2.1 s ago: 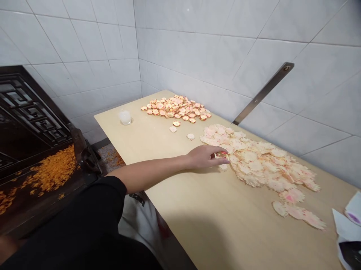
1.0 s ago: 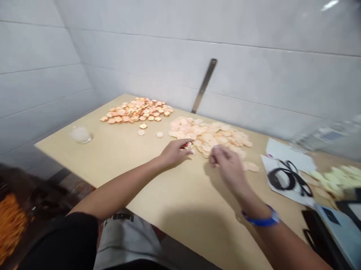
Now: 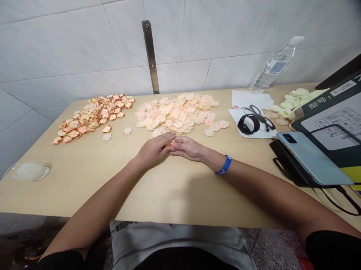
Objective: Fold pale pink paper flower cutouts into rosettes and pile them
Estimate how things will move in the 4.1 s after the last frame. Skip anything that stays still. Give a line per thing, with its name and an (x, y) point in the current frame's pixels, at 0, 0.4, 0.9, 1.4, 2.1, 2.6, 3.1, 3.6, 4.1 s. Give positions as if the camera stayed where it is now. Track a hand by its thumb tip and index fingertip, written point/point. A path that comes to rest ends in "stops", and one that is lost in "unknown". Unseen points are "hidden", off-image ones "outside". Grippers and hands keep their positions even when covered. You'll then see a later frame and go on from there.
left hand: (172, 147)/(178, 137) (180, 151)/(179, 135) (173, 148)/(174, 135) (180, 154)/(176, 137) (173, 147)/(175, 135) (180, 152)/(176, 136) (171, 141)/(174, 134) (174, 142)/(171, 151) (174, 142)/(172, 144)
right hand: (171, 144)/(168, 147) (169, 144)/(167, 145) (169, 143)/(171, 149) (167, 145)/(171, 152) (171, 142)/(167, 146) (168, 143)/(173, 151) (171, 136)/(171, 137) (172, 139)/(168, 139) (174, 136)/(170, 136)

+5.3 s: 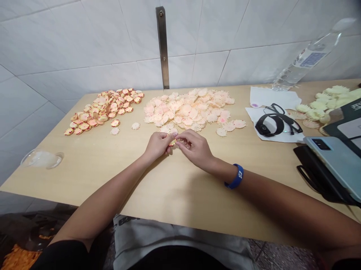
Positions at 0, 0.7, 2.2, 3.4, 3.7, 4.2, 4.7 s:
red-edged paper flower stack: (173, 142) (176, 139) (175, 135) (175, 140) (177, 137) (157, 122) (165, 133)
pale pink paper flower cutout: hidden hidden hidden (181, 137) (185, 133) (172, 160) hidden
left hand: (178, 132)/(170, 149) (187, 144)/(187, 136) (175, 137)/(175, 145) (179, 137)/(178, 143) (180, 134)/(179, 141) (160, 119)/(157, 120) (172, 129)/(170, 136)
right hand: (177, 142)/(174, 140) (181, 136)/(181, 140) (179, 139)/(176, 135) (179, 138)/(182, 147) (184, 132)/(186, 142) (176, 163)/(174, 170) (192, 123)/(187, 114)

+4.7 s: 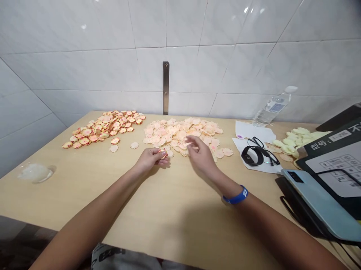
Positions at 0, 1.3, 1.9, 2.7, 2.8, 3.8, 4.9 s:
red-edged paper flower stack: (163, 154) (174, 160) (177, 164) (175, 167) (173, 161) (171, 163) (171, 165)
left hand: (170, 152)/(167, 157) (175, 149)/(172, 168) (177, 159)/(173, 172) (180, 159)/(177, 176) (177, 154)/(171, 168) (173, 156)/(168, 166) (174, 157)/(166, 167)
right hand: (187, 147)/(183, 139) (174, 162)/(175, 169) (169, 166)/(179, 180) (175, 166)/(176, 178) (175, 163)/(175, 174) (173, 161)/(180, 170) (173, 164)/(173, 165)

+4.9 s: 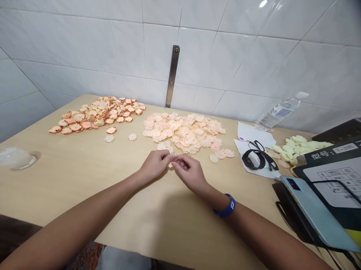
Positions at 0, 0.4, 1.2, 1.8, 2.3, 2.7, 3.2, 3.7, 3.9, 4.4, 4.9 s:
red-edged paper flower stack: (171, 162) (174, 161) (177, 160) (172, 150) (176, 154) stops
left hand: (175, 155)/(166, 165) (175, 155)/(173, 166) (179, 162)/(174, 168) (172, 154)/(171, 156) (175, 158)/(174, 153) (174, 155)/(174, 157) (174, 156)/(173, 158) (177, 157)/(173, 159) (177, 157)/(173, 159) (174, 155)/(171, 159) (173, 156)/(172, 159)
right hand: (173, 162)/(173, 163) (174, 160)/(175, 160) (180, 158)/(178, 161) (180, 155)/(181, 159) (178, 157)/(181, 162) (178, 157)/(183, 163) (176, 158)/(177, 161) (175, 161)/(177, 162) (175, 163)/(177, 160) (177, 160)/(178, 160) (176, 160)/(179, 163)

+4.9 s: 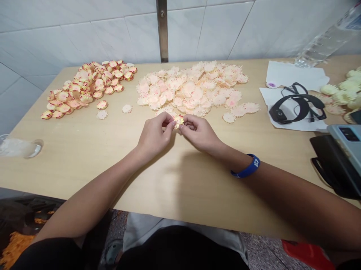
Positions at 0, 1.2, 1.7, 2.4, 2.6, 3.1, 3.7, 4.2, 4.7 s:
red-edged paper flower stack: (178, 121) (180, 120) (180, 120) (180, 119) (181, 118) (179, 119) (190, 114) (182, 119) (178, 124)
pale pink paper flower cutout: hidden hidden hidden hidden hidden hidden (140, 94) (162, 106) (160, 101)
left hand: (174, 123)/(173, 127) (175, 127)/(178, 125) (175, 124)/(177, 127) (182, 119)/(175, 123) (182, 119)/(176, 122) (176, 125)/(177, 125) (150, 100)/(146, 104) (164, 108)/(158, 110) (156, 103)/(158, 99)
right hand: (178, 127)/(182, 130) (180, 125)/(189, 134) (180, 126)/(189, 132) (181, 123)/(185, 131) (181, 123)/(186, 131) (178, 123)/(189, 133) (188, 117)/(193, 128) (181, 119)/(184, 129) (180, 126)/(178, 130)

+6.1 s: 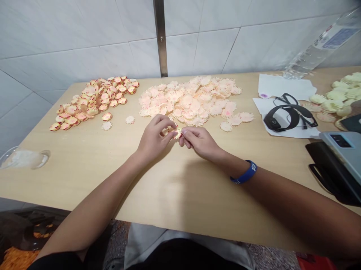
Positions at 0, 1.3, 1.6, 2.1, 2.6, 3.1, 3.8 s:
red-edged paper flower stack: (178, 133) (177, 134) (178, 137) (182, 140) (179, 136) (183, 140) (186, 134)
left hand: (175, 132)/(176, 130) (177, 132)/(176, 135) (175, 135)/(173, 137) (181, 134)/(180, 135) (174, 132)/(175, 135) (182, 135)/(176, 139) (175, 125)/(168, 134)
right hand: (180, 130)/(182, 144) (175, 137)/(178, 142) (182, 139)/(188, 144) (183, 137)/(187, 145) (174, 143)/(182, 142) (178, 138)/(185, 146) (182, 132)/(186, 138)

